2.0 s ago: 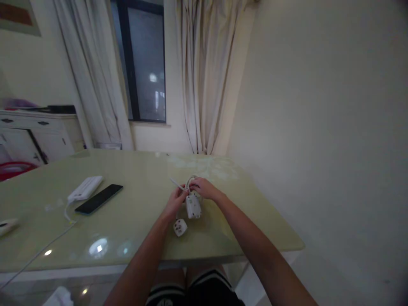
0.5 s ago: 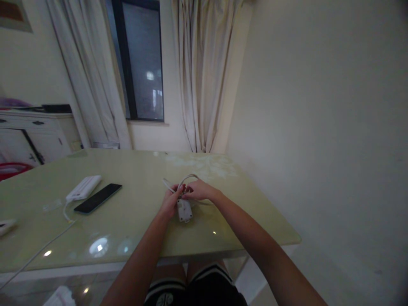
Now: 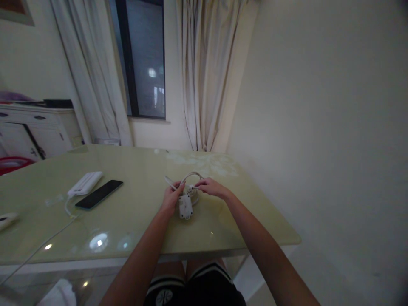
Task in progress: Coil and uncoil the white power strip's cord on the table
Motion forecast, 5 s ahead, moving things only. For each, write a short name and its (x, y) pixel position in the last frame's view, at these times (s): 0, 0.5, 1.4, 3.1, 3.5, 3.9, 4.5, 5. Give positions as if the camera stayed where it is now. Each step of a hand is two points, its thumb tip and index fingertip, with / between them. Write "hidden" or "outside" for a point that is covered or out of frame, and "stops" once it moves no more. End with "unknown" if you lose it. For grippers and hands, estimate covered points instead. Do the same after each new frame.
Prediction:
white power strip with cord: (186, 207) (183, 207) (168, 212) (161, 212) (160, 212) (181, 216) (185, 211) (191, 217)
left hand: (186, 184)/(185, 183) (181, 181)/(178, 184) (172, 182)/(169, 182) (169, 184)/(167, 181) (166, 183)/(165, 180) (179, 180)/(180, 186) (176, 185)/(165, 176) (196, 192)/(196, 185)
right hand: (198, 188)/(194, 190) (231, 171)/(228, 166) (235, 159)/(232, 160) (225, 173)/(219, 175) (201, 181)/(198, 186) (206, 177)/(200, 182) (209, 176)/(200, 183) (201, 183)/(193, 188)

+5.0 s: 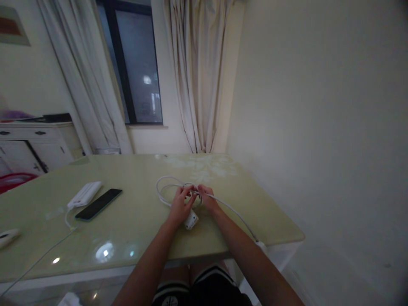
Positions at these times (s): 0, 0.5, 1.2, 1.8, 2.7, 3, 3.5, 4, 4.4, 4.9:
white power strip with cord: (191, 220) (191, 217) (187, 214) (195, 214) (190, 218) (190, 216) (182, 213) (183, 211) (186, 202) (197, 198)
left hand: (195, 194)/(195, 187) (191, 192)/(193, 190) (186, 191)/(187, 183) (204, 192)/(207, 187) (204, 187)/(206, 185) (202, 183)/(204, 183) (198, 180)/(197, 176) (202, 184)/(207, 177) (193, 178)/(191, 173) (186, 190)/(186, 194)
right hand: (199, 185)/(192, 191) (198, 184)/(196, 192) (210, 177)/(205, 186) (210, 177)/(206, 187) (211, 178)/(207, 185) (208, 178)/(202, 186) (215, 175)/(213, 177) (209, 176)/(201, 182) (209, 181)/(209, 184) unknown

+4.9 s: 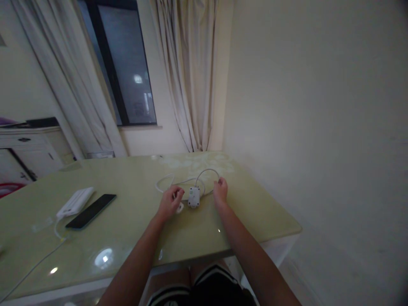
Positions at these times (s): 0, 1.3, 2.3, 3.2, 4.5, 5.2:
white power strip with cord: (194, 197) (198, 198) (198, 191) (177, 176) (170, 187) (149, 190)
left hand: (183, 189)/(183, 194) (179, 198)/(181, 199) (177, 192)/(179, 193) (185, 198)/(181, 203) (171, 190)/(169, 187) (152, 188)/(148, 186)

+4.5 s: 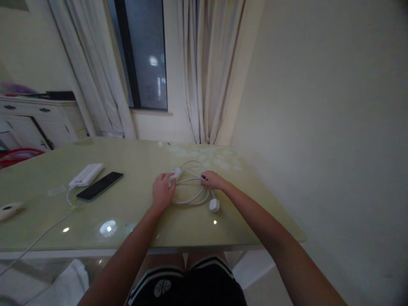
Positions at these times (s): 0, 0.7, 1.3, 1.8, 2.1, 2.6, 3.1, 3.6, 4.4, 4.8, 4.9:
white power strip with cord: (175, 175) (155, 175) (157, 176) (153, 181) (151, 180) (153, 182) stops
left hand: (176, 179)/(175, 175) (158, 174)/(154, 171) (167, 179)/(167, 173) (196, 196)/(197, 192) (200, 201)/(203, 198) (194, 188)/(191, 190) (179, 180)/(181, 180) (192, 199)/(191, 193) (182, 182)/(177, 180) (182, 187)/(183, 173) (182, 189)/(183, 174)
right hand: (202, 183)/(201, 182) (212, 172)/(213, 171) (246, 115)/(242, 116) (258, 76)/(251, 82) (256, 64)/(248, 72) (334, 52)/(321, 53) (224, 158)/(222, 157) (218, 170)/(219, 170) (204, 173)/(207, 175) (189, 187)/(190, 187) (189, 187)/(189, 188)

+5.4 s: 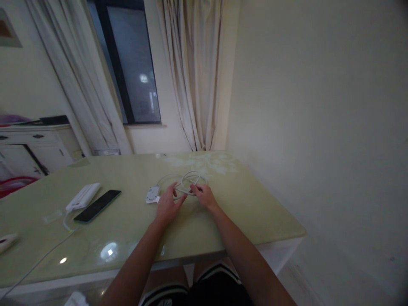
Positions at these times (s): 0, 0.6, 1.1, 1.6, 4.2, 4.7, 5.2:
white power strip with cord: (152, 195) (151, 192) (154, 192) (153, 196) hidden (116, 188) (150, 185)
left hand: (184, 194)/(176, 183) (179, 194)/(173, 196) (111, 166)/(114, 173) (162, 170)/(166, 169) unknown
right hand: (190, 185)/(190, 194) (234, 174)/(225, 181) (244, 181)/(233, 182) (226, 175)/(220, 178) unknown

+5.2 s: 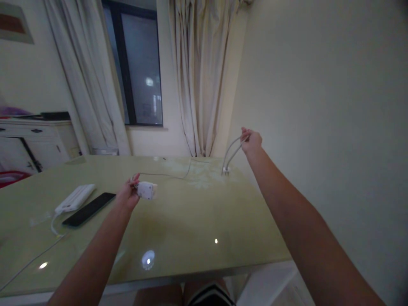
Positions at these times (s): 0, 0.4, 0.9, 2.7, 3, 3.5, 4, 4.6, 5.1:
white power strip with cord: (147, 190) (166, 224) (178, 227) (171, 232) (176, 234) (189, 250) (203, 234) (206, 219) (222, 262)
right hand: (248, 127)/(252, 125) (219, 135)/(221, 132) (200, 152)/(193, 141) (201, 148)/(202, 148) (209, 161)/(208, 162) (205, 167)/(205, 169) (191, 174)/(188, 178) (215, 168)/(210, 173) unknown

